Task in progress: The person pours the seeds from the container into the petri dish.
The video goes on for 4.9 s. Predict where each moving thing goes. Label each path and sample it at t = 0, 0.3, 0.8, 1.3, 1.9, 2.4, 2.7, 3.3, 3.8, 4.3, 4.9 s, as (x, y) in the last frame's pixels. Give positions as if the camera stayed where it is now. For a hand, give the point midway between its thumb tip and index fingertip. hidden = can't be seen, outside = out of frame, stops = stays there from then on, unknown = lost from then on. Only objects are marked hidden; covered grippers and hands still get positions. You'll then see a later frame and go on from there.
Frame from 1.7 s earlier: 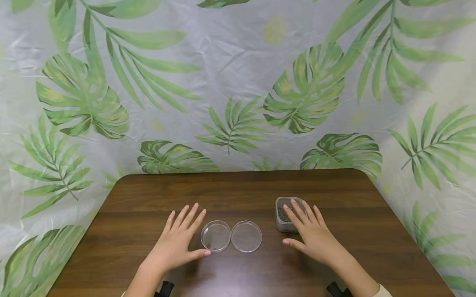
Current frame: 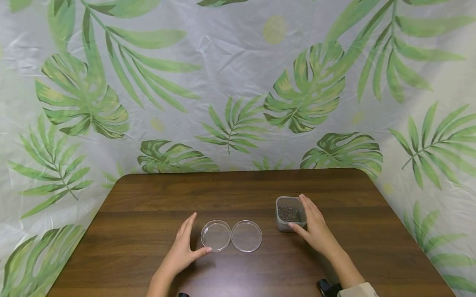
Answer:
square plastic seed container: (290, 213) (290, 213) (290, 213) (290, 213) (291, 213) (291, 213) (292, 213) (293, 210) (290, 206) (281, 203) (267, 204)
right hand: (297, 208) (298, 207) (299, 207) (299, 208) (299, 209) (298, 210) (298, 211) (299, 208) (297, 204) (288, 202) (274, 203)

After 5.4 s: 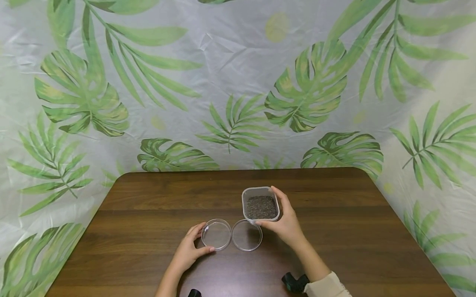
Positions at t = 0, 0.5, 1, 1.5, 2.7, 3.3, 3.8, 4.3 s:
square plastic seed container: (260, 205) (253, 207) (246, 210) (243, 212) (236, 217) (233, 218) stops
right hand: (267, 204) (259, 207) (252, 209) (247, 211) (238, 216) (235, 218) stops

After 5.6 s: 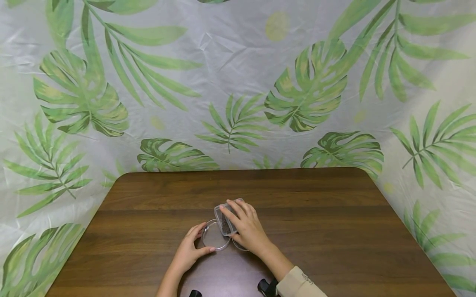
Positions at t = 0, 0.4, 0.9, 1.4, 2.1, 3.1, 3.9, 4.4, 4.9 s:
square plastic seed container: (229, 218) (229, 218) (228, 218) (228, 218) (228, 217) (230, 216) (234, 214) (236, 213) (238, 212)

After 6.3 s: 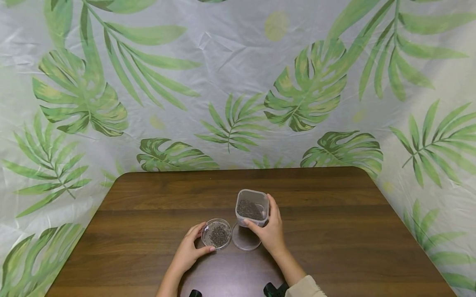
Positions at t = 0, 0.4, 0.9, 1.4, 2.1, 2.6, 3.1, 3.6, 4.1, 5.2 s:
square plastic seed container: (252, 208) (257, 207) (264, 208) (270, 209) (277, 210) (280, 210) (284, 210) (286, 209) (290, 208) (293, 210)
right hand: (259, 206) (264, 205) (271, 206) (276, 208) (284, 209) (287, 209) (291, 209) (294, 209) (296, 208) (300, 209)

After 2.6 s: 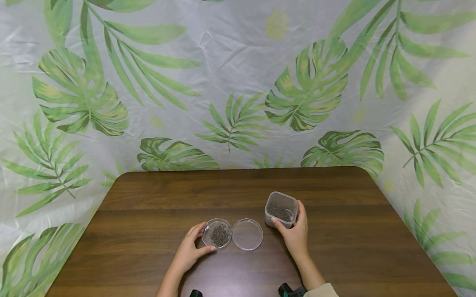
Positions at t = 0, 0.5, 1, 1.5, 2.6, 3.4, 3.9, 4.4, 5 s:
square plastic seed container: (281, 210) (284, 209) (287, 209) (291, 208) stops
right hand: (288, 209) (291, 209) (294, 208) (297, 208) stops

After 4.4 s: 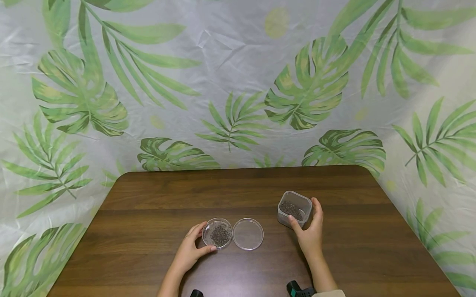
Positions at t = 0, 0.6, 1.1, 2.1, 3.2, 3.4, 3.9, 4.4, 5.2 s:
right hand: (304, 207) (301, 207) (292, 209) (272, 218) (260, 227) (259, 228) (257, 231) (255, 231) (254, 233)

